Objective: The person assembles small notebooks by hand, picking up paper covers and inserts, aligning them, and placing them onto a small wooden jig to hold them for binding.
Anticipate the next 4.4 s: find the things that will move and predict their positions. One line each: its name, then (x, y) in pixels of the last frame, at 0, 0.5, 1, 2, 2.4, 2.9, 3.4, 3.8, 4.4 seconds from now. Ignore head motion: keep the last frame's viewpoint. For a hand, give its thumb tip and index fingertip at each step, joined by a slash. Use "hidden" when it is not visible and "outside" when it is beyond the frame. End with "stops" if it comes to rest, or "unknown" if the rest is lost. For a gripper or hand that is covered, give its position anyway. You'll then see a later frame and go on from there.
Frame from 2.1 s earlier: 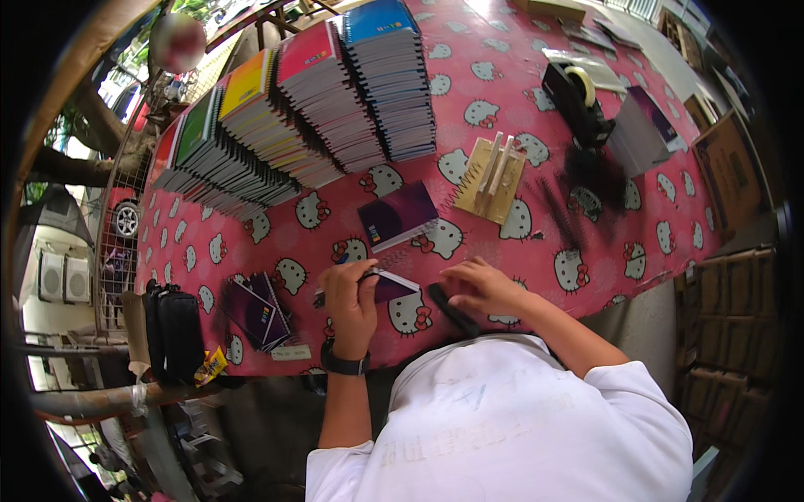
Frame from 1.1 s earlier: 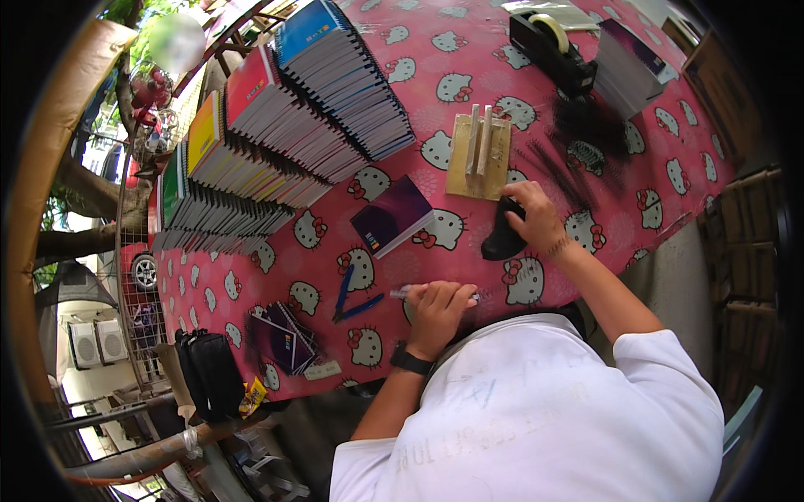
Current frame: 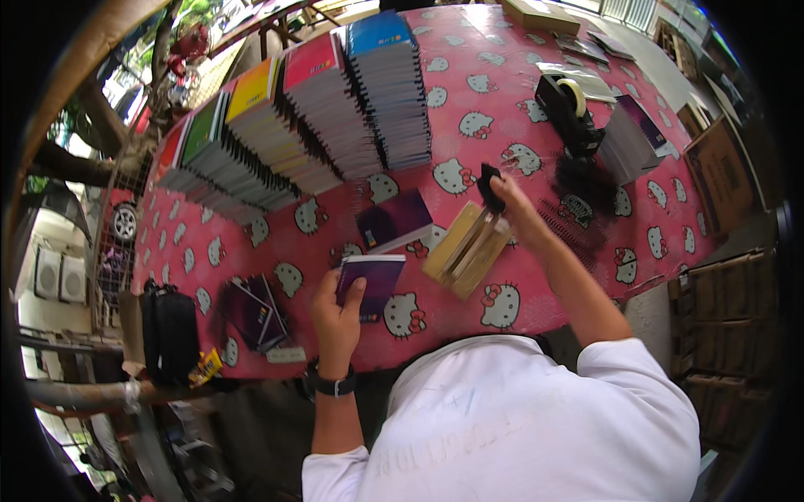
black curved rubber pad: (490, 188) (472, 253) (509, 228) (458, 271) (449, 251) (446, 243) (421, 254) (412, 246) (483, 219)
wooden binding jig: (467, 247) (414, 293) stops
small purple notebook: (371, 282) (449, 271) (435, 296) (410, 279) (411, 279) (418, 275) (416, 274) (416, 274) (421, 278)
left hand: (364, 279)/(357, 276) (447, 284)/(442, 279) (417, 307)/(433, 282) (403, 284)/(380, 260) (404, 287)/(375, 258) (409, 284)/(374, 259) (409, 281)/(376, 258) (393, 283)/(378, 259) (397, 276)/(392, 260)
right hand: (494, 179)/(483, 176) (489, 238)/(466, 248) (535, 215)/(498, 222) (460, 288)/(451, 256) (456, 283)/(447, 254) (443, 274)/(440, 245) (425, 283)/(414, 251) (415, 273)/(410, 247) (473, 232)/(480, 199)

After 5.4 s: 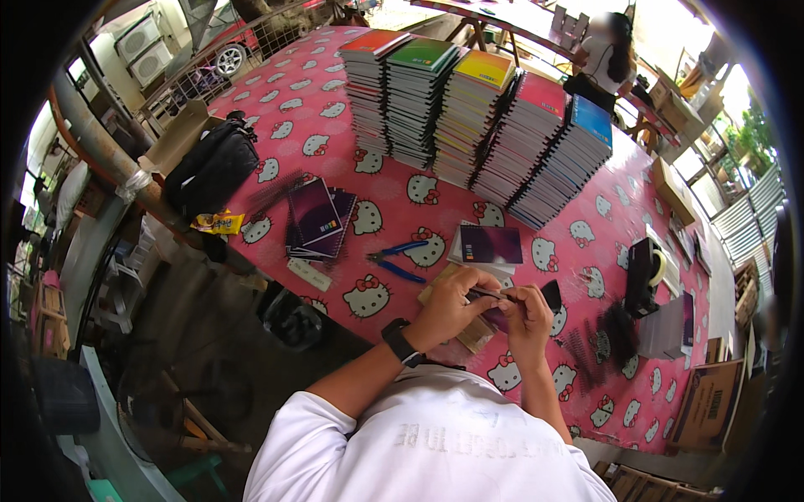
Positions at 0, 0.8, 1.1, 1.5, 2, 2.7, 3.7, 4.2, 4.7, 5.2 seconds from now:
small purple notebook: (494, 309) (321, 215) stops
small purple notebook: (490, 245) (490, 245) (501, 245) (499, 244) (499, 243) (514, 185) (490, 306) (476, 305) (475, 309) (462, 302)
black spiral coil: hidden hidden hidden hidden hidden hidden hidden hidden (573, 347) (531, 332)
left hand: (496, 300)/(496, 286) (412, 207)/(418, 198) (477, 272)/(489, 252) (476, 269)/(486, 251) (475, 267)/(486, 251) (478, 210)/(489, 199) (458, 294)/(464, 283) (460, 299)/(457, 272) (495, 349)/(505, 305) (498, 335)/(500, 318)
right hand: (495, 303)/(506, 294) (537, 303)/(542, 289) (533, 313)/(536, 301) (532, 322)/(534, 311) unknown

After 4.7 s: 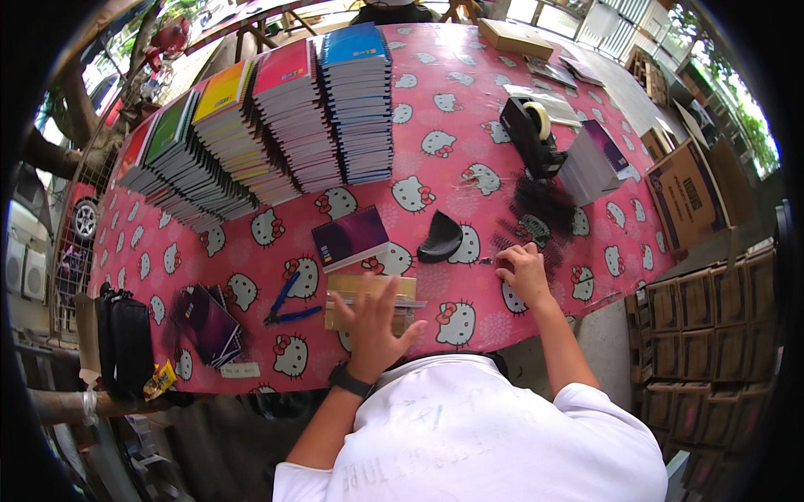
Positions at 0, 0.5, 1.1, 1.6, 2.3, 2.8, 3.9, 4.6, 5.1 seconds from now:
black curved rubber pad: (440, 238) (440, 238) (440, 238) (440, 238) (436, 246) (407, 294) (380, 278) (364, 277) (348, 294)
black spiral coil: (506, 251) (445, 280) (434, 301) (431, 304) (439, 301) (440, 306) (418, 301) (401, 297) (394, 298)
left hand: (422, 321)/(397, 279) (420, 301)/(409, 286) (418, 304)/(411, 279) (415, 312)/(408, 284) (415, 310)/(410, 299) (374, 304)/(335, 277) (366, 302)/(328, 277) (351, 299)/(326, 275) (344, 299)/(332, 277)
right hand: (499, 268)/(500, 256) (461, 286)/(451, 272) (433, 308)/(425, 299) (428, 309)/(412, 280) (440, 268)/(435, 229) (433, 304)/(414, 278) (412, 296)/(393, 276) (387, 291)/(378, 268) (376, 298)/(363, 279)

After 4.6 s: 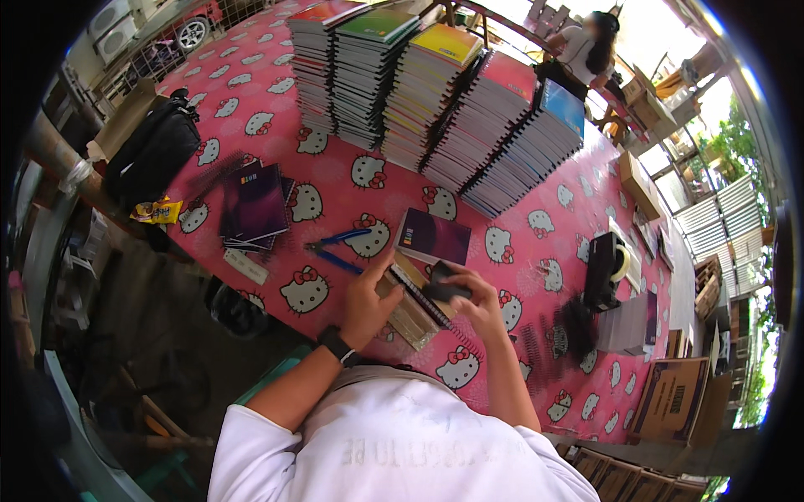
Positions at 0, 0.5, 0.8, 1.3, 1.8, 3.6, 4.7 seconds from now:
black curved rubber pad: (446, 282) (428, 285) (420, 278) (515, 304) stops
small purple notebook: (418, 294) (419, 298) (420, 301) (449, 307) (452, 311) (263, 207) (263, 207)
small purple notebook: (433, 237) (433, 237) (433, 237) (433, 237) (433, 237) (439, 239) (455, 286)
left hand: (398, 287)/(395, 252) (391, 282)/(397, 257) (391, 281)/(399, 260) (443, 300)/(453, 290) (450, 299)/(454, 285) (422, 258)/(429, 240) (427, 290)/(449, 263)
right hand: (440, 305)/(439, 280) (429, 303)/(422, 280) (422, 291)/(423, 268) (450, 318)/(469, 289) (455, 305)/(469, 290) (495, 309)/(496, 299) (484, 306)/(510, 278)

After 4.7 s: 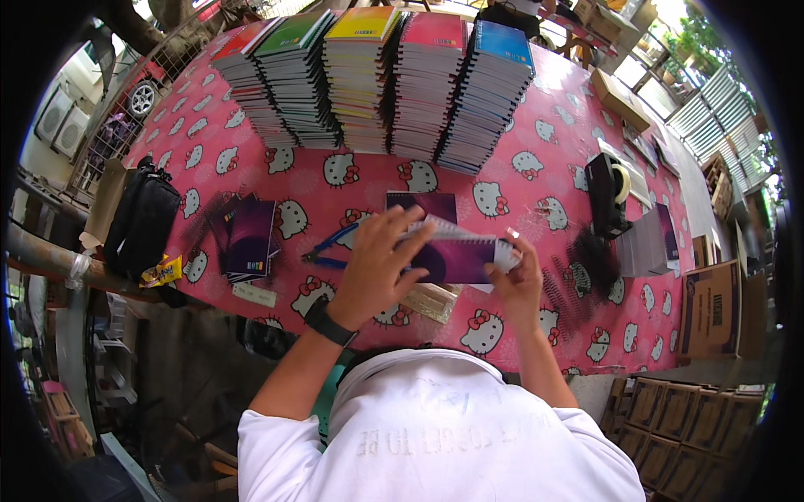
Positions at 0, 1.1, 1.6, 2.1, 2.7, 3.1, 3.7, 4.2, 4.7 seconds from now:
black curved rubber pad: (508, 258) (508, 258) (508, 258) (508, 258) (508, 258) (494, 254) (487, 266) (476, 291) (480, 290)
small purple notebook: (450, 255) (443, 286) (418, 273) stops
black spiral coil: hidden (540, 288) (516, 274) (487, 301) (494, 317) (494, 317) (494, 317) (495, 322) (488, 317)
left hand: (422, 267)/(434, 234) (441, 288)/(428, 246) (465, 297)/(464, 274) (464, 300)/(465, 271) (458, 301)/(464, 288) (457, 299)/(461, 290) (455, 305)/(458, 295) (452, 304)/(458, 293) (449, 301)/(452, 272)
right hand: (487, 266)/(505, 231) (524, 280)/(528, 269) (521, 289)/(518, 275) (473, 308)/(469, 295) (507, 277)/(530, 254) (487, 279)/(500, 253) (489, 301)/(481, 246) (477, 311)/(475, 261) (473, 314)/(477, 277)

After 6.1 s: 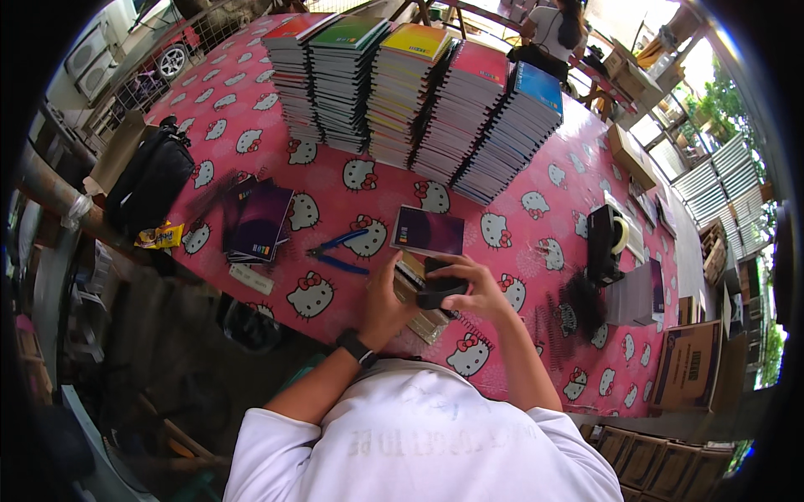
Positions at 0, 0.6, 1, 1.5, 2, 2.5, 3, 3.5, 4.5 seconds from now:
black curved rubber pad: (441, 285) (442, 258) (486, 274) (496, 272) stops
small purple notebook: (418, 284) (426, 286) (440, 294) (443, 287) (443, 288) (249, 222) (264, 217) (252, 218) (241, 219)
black spiral coil: (462, 321) (436, 291) hidden hidden hidden hidden hidden hidden hidden
left hand: (425, 296)/(400, 252) (420, 297)/(401, 253) (423, 275)/(430, 263) (441, 279)/(445, 269) (446, 281)/(442, 265) (254, 179)/(255, 174) (295, 202)/(259, 194) (272, 214)/(236, 178) (421, 246)/(427, 232)
right hand: (436, 296)/(438, 267) (429, 271)/(445, 243) (464, 280)/(481, 257) (452, 285)/(457, 272) (453, 280)/(453, 270) (505, 269)/(507, 253) (499, 286)/(502, 274) (491, 291)/(494, 278) (486, 305)/(486, 291)

